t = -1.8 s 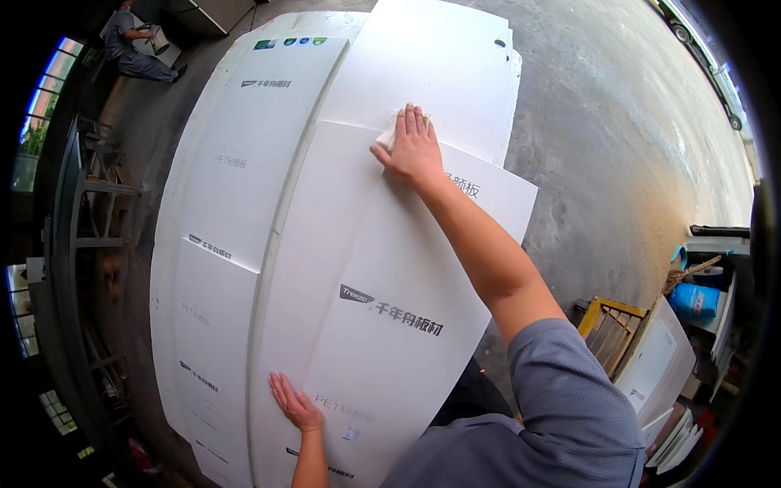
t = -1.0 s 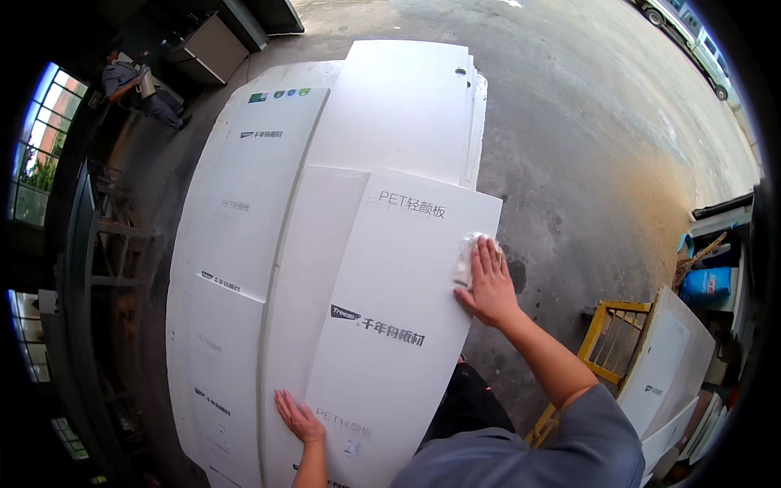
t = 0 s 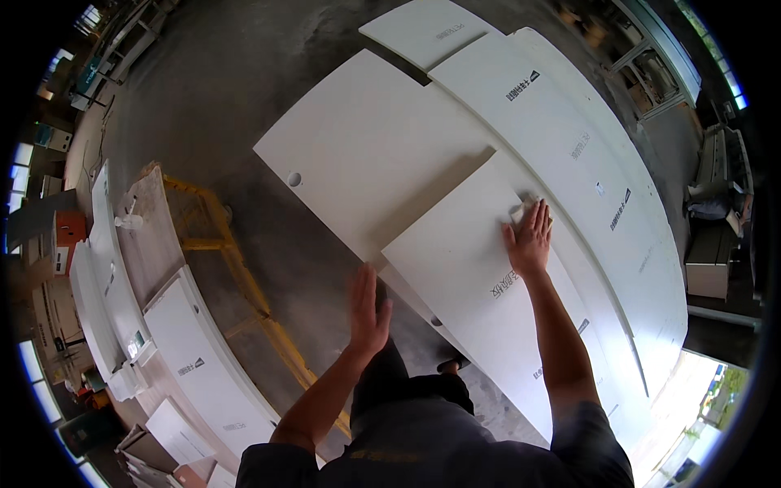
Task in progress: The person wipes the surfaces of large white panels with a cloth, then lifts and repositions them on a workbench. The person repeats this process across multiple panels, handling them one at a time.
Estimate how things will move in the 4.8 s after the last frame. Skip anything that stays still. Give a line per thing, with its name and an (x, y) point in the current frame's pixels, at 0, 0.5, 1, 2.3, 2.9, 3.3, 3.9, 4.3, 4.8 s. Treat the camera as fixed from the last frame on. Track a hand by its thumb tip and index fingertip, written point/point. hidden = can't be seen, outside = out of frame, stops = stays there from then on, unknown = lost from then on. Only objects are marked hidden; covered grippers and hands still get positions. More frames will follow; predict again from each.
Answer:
white wiping cloth: (525, 213) (409, 218) (484, 329) (547, 447) (540, 445) (611, 375) (607, 304) (541, 331) (474, 333)
narrow white printed panel: (543, 323) (498, 285) (534, 342) (564, 380) (583, 358) (623, 258) (561, 181) (578, 155) (578, 155)
left hand: (392, 300)/(373, 267) (398, 314)/(376, 286) (390, 338)/(368, 319) (388, 173)/(366, 169) (387, 139)/(363, 158) (420, 67)/(393, 80) (423, 52)/(414, 37) (520, 294)/(542, 277) (356, 403)/(344, 386)
right hand: (503, 224)/(537, 201) (410, 243)/(415, 194) (476, 354)/(484, 319) (550, 435)/(550, 447) (564, 437)/(564, 429) (627, 366)/(624, 363) (614, 304)/(611, 303) (527, 344)/(554, 325) (595, 376)/(595, 365)

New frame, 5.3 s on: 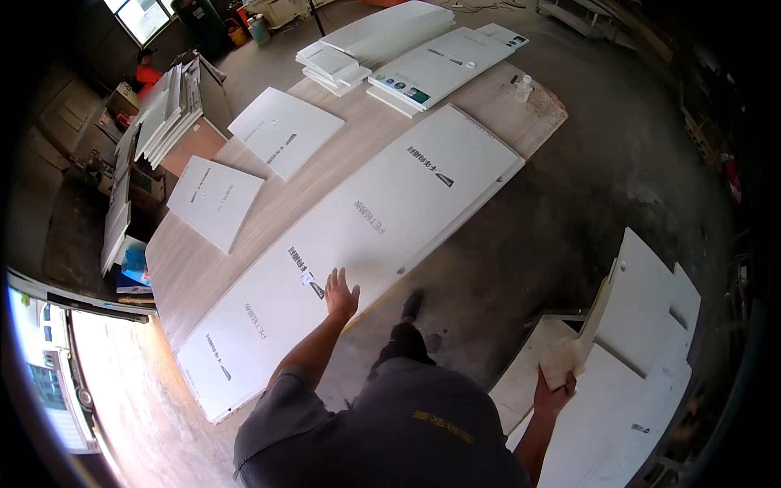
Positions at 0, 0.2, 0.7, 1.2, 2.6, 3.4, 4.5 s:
white wiping cloth: (561, 360) (541, 288) (574, 121) (528, 93) (630, 292) (628, 376) (577, 342)
left hand: (360, 287)/(345, 268) (367, 282)/(354, 262) (432, 215)/(422, 193) (440, 188)/(422, 172) (416, 172)/(400, 161) (635, 277)/(650, 275) (649, 269)/(634, 263)
right hand: (568, 376)/(571, 356) (560, 294)/(553, 276) (569, 122)/(568, 115) (528, 96)/(529, 93) (631, 286)/(628, 291) (618, 367)/(629, 386) (573, 333)/(584, 361)

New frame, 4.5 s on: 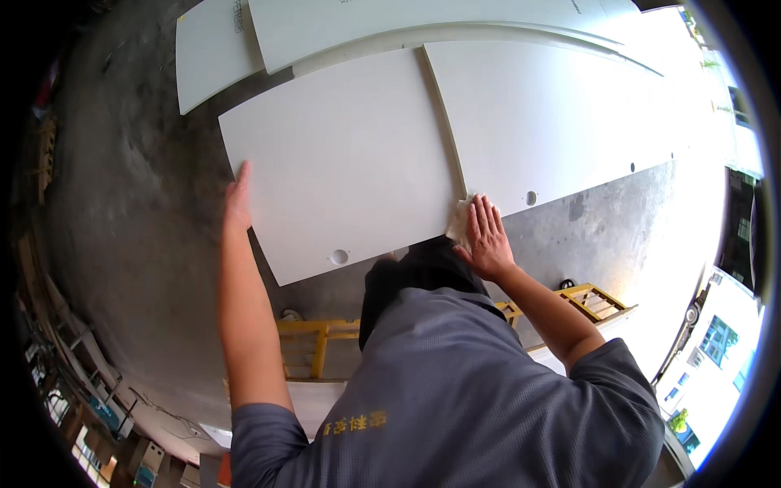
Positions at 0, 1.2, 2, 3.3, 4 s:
white wiping cloth: (464, 221) (500, 115) (502, 52) (609, 64) (645, 77)
wide white panel with hinge holes: (561, 122) (561, 122) (561, 122) (561, 122) (605, 113)
left hand: (248, 163)/(255, 175) (383, 149)/(352, 126) (389, 158)/(360, 131) (592, 92)/(593, 67) (606, 91)/(604, 71)
right hand: (458, 233)/(474, 191) (496, 130)/(514, 101) (495, 55)/(513, 36) (604, 63)/(612, 57) (640, 71)/(648, 77)

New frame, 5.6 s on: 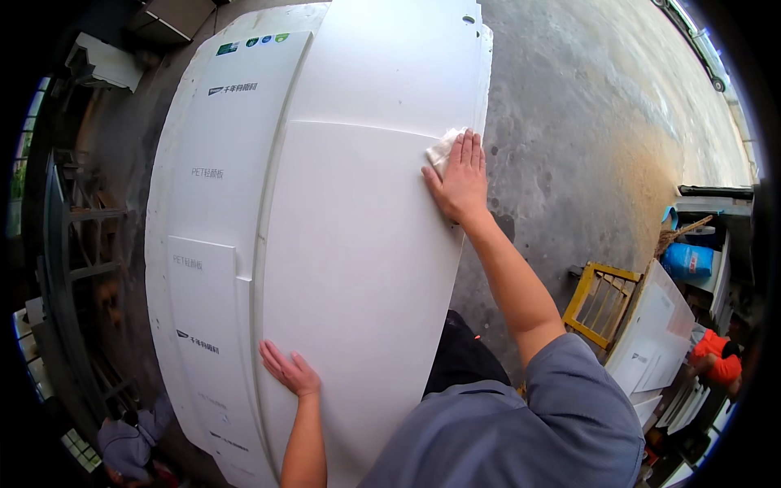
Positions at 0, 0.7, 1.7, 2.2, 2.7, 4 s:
white wiping cloth: (447, 151) (285, 177) outside (395, 447) (437, 230) (473, 286)
wide white panel with hinge holes: (354, 317) (393, 317) (352, 315) (365, 297) stops
left hand: (294, 353)/(267, 342) (309, 349)/(276, 341) outside (374, 469)/(352, 471) (410, 400)/(385, 387) (423, 412)/(419, 411)
right hand: (426, 175)/(459, 141) (284, 197)/(278, 152) outside (410, 445)/(387, 452) (457, 261)/(428, 243) (471, 288)/(453, 282)

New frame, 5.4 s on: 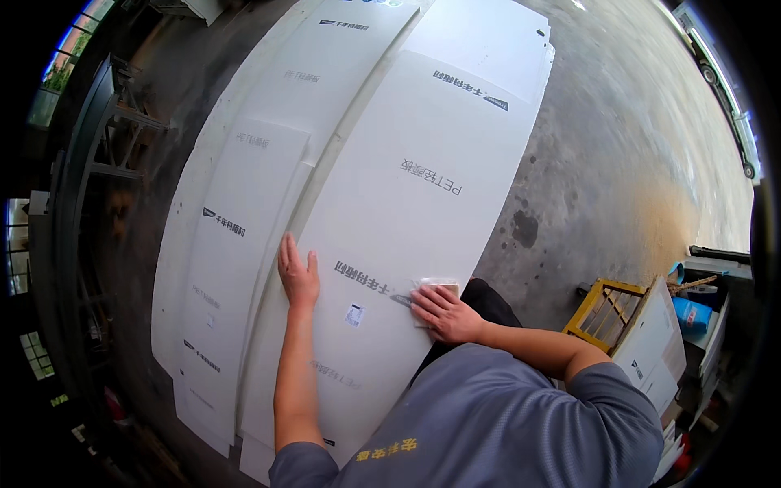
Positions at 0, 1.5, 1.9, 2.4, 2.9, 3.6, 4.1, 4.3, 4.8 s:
white wiping cloth: (432, 296) (442, 79) (379, 121) (517, 109) (408, 77) (259, 390) (319, 194) (276, 298) (276, 429)
wide white panel with hinge holes: (384, 250) (412, 194) (412, 209) (419, 209) (389, 238) (365, 318) (339, 340) (329, 361) (288, 420)
left hand: (320, 254)/(297, 234) (345, 192)/(330, 182) (346, 190)/(331, 180) (337, 185)/(325, 177) (390, 209)/(363, 183) (336, 457)/(319, 462) (335, 458)/(321, 464) (339, 454)/(322, 463) (319, 466)/(303, 469)
right hand: (433, 328)/(416, 303) (418, 93)/(435, 66) (365, 139)/(370, 104) (490, 119)/(514, 99) (394, 95)/(403, 64) (273, 405)/(251, 382) (303, 218)/(305, 181) (280, 313)/(263, 284) (291, 442)/(266, 428)

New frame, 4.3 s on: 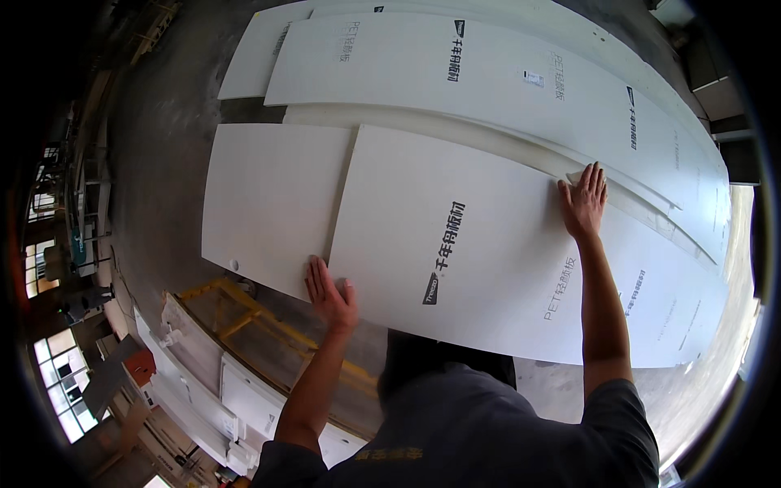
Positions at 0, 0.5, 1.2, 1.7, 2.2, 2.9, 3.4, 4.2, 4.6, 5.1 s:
white wiping cloth: (582, 181) (365, 179) (356, 247) (368, 298) (380, 297) (629, 347) (550, 362) (385, 319) (322, 288) (218, 247)
wide white panel with hinge holes: (574, 281) (523, 258) (489, 256) (502, 272) (546, 283) (567, 276) (571, 290) (414, 224) (374, 182) (359, 171)
left hand: (347, 282)/(319, 260) (300, 253)/(280, 228) (289, 238)/(269, 215) (288, 232)/(268, 211) (294, 230)/(275, 210) (321, 244)/(295, 233) (344, 303)/(339, 311) (222, 267)/(224, 277) (205, 222)/(211, 226) (213, 139)/(223, 141)
right hand: (563, 183)/(593, 164) (341, 206)/(356, 160) (339, 283)/(347, 238) (351, 337)/(355, 297) (363, 333)/(368, 296) (614, 346)/(634, 345) (580, 349)/(559, 346) (402, 297)/(397, 310) (330, 268)/(334, 287) (217, 234)/(223, 234)

